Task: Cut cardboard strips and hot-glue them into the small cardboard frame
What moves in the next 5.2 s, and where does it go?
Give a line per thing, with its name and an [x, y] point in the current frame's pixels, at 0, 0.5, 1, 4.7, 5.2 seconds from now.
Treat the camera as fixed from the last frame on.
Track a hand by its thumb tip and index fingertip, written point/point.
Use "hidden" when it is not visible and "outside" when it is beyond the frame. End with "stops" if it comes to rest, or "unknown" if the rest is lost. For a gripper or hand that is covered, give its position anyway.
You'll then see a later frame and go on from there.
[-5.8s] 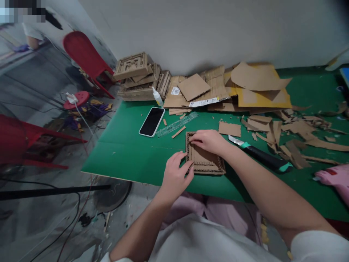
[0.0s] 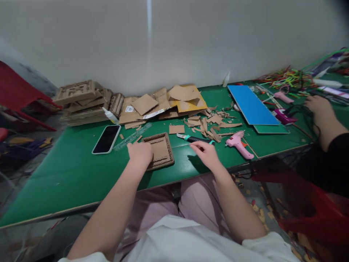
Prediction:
pink hot glue gun: [238, 142] [238, 140] [252, 140] hidden hidden
long thin cardboard strip: [187, 145] [154, 147] [156, 149] hidden hidden
left hand: [151, 149]/[148, 151] [152, 149]/[152, 155] [158, 150]/[163, 151] [127, 133]/[127, 136] [130, 132]/[131, 131]
right hand: [193, 145]/[191, 146] [239, 150]/[242, 142] [244, 154]/[249, 140] unknown

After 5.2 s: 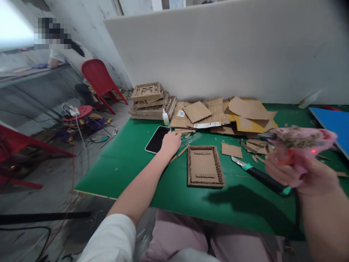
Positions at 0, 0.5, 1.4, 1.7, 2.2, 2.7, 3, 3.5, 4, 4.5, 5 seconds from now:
pink hot glue gun: hidden [232, 142] [230, 140] [229, 142] [226, 144] stops
left hand: [181, 137]/[180, 136] [185, 136]/[183, 136] [191, 141]/[192, 141] [192, 141]/[194, 140] [194, 143]/[194, 139] [194, 143]/[193, 141] [195, 144]/[194, 142] [192, 140]/[192, 141] [195, 145]/[194, 138] [195, 142]/[193, 136] [194, 141]/[193, 136]

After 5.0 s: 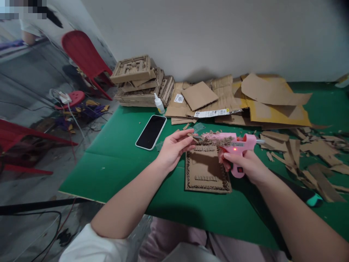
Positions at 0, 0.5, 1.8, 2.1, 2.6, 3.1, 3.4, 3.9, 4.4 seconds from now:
right hand: [222, 154]/[222, 159] [227, 154]/[225, 158] [226, 155]/[230, 162] [226, 155]/[231, 164] [226, 156]/[234, 166] stops

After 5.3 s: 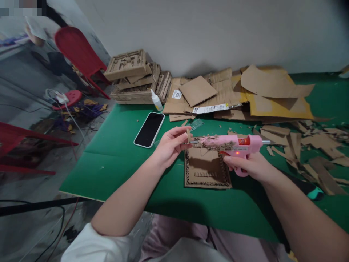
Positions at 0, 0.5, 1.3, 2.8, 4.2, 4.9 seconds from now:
pink hot glue gun: [237, 147] [238, 146] [242, 144] [231, 150] [252, 125] [240, 140]
short cardboard strip: [189, 136] [189, 136] [190, 137] [181, 129] [197, 142] [197, 143]
left hand: [188, 134]/[189, 128] [189, 135]/[189, 129] [189, 136]/[190, 130] [179, 129]/[179, 122] [195, 145]/[201, 140] [196, 144]/[201, 141]
right hand: [222, 158]/[225, 158] [223, 157]/[230, 160] [227, 155]/[224, 155] [220, 161]/[216, 154] [241, 133]/[248, 133] [240, 148]/[250, 145]

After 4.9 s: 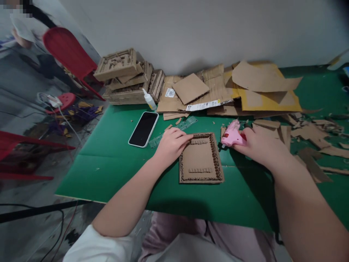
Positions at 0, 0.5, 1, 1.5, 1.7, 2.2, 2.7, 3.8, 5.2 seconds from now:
left hand: [189, 141]/[195, 138] [190, 140]/[192, 141] [191, 140]/[191, 141] [187, 140]/[187, 138] [187, 140]/[187, 139] [186, 140]/[187, 138] [180, 137]/[182, 137] [180, 141]/[184, 141] [182, 143]/[185, 141]
right hand: [233, 143]/[242, 140] [230, 140]/[239, 132] [227, 134]/[227, 131] [193, 139]/[195, 140] [191, 139]/[195, 140] [191, 138]/[194, 139] [193, 137]/[194, 140] [197, 138]/[197, 139] [195, 143]/[192, 142]

